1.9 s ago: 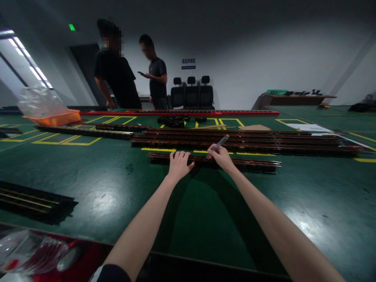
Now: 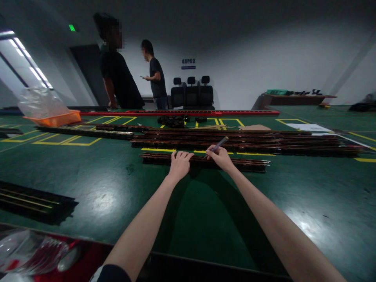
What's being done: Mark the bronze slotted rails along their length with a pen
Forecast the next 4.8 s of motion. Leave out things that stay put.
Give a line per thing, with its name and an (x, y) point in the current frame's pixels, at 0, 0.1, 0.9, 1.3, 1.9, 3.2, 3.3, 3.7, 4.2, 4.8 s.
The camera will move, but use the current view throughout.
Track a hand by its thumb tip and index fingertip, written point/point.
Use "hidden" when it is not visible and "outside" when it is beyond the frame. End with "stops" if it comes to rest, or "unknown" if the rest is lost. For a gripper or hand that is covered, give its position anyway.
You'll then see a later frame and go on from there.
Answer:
left hand: (186, 161)/(194, 155) (186, 161)/(194, 155) (186, 161)/(194, 155) (186, 161)/(194, 155) (187, 161)/(193, 155) (196, 162)/(192, 156) (197, 162)/(193, 156) (199, 162)/(192, 156) (198, 162)/(193, 155) (195, 162)/(192, 155)

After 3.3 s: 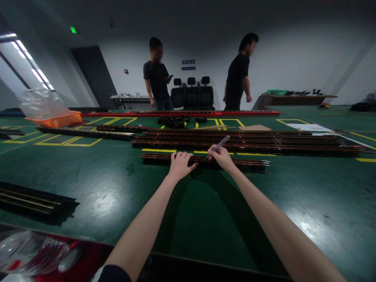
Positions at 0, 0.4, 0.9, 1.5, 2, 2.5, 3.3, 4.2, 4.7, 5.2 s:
bronze slotted rail: (203, 162) (204, 162) (203, 162) (203, 162) (203, 162) (203, 162) (203, 162) (199, 161) (196, 161) (194, 160)
left hand: (197, 162)/(193, 156) (199, 163)/(193, 156) (198, 162)/(193, 156) (195, 162)/(192, 156) (195, 162)/(193, 156) (195, 162)/(192, 156) (196, 161)/(191, 156) (192, 161)/(194, 156) (189, 161)/(193, 155) (188, 162)/(194, 155)

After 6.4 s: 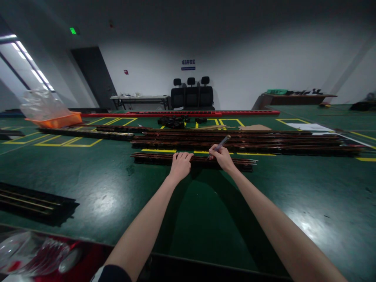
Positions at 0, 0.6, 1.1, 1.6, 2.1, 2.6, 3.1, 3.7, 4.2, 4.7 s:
left hand: (188, 162)/(194, 155) (187, 162)/(193, 155) (188, 162)/(193, 155) (187, 162)/(193, 155) (187, 162)/(194, 155) (186, 161)/(193, 155) (186, 161)/(193, 155) (188, 161)/(193, 156) (196, 163)/(192, 156) (198, 162)/(192, 156)

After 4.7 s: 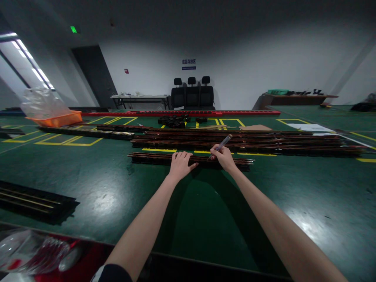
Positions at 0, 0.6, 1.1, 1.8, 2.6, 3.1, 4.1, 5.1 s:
bronze slotted rail: (192, 161) (192, 161) (190, 160) (188, 160) (185, 160) stops
left hand: (198, 162)/(192, 156) (196, 162)/(193, 156) (194, 162)/(193, 156) (193, 161)/(193, 155) (189, 160)/(194, 155) stops

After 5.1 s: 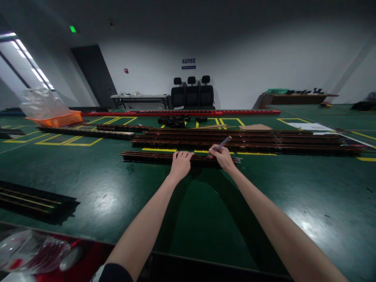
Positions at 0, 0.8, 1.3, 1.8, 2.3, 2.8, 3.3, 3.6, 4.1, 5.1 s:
left hand: (187, 160)/(194, 154) (186, 160)/(194, 154) (186, 161)/(194, 155) (186, 161)/(194, 155) (185, 160)/(192, 155) (194, 162)/(192, 155) (194, 161)/(192, 156) (195, 161)/(193, 155) (193, 160)/(193, 155) (190, 160)/(194, 155)

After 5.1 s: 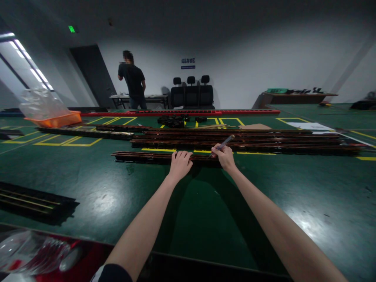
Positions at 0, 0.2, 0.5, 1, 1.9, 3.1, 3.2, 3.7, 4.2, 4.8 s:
left hand: (190, 160)/(193, 155) (190, 160)/(193, 155) (190, 160)/(193, 155) (190, 160)/(193, 155) (188, 160)/(194, 154) (186, 160)/(192, 154) (186, 160)/(192, 154) (192, 160)/(192, 154) (196, 161)/(191, 155) (198, 161)/(190, 156)

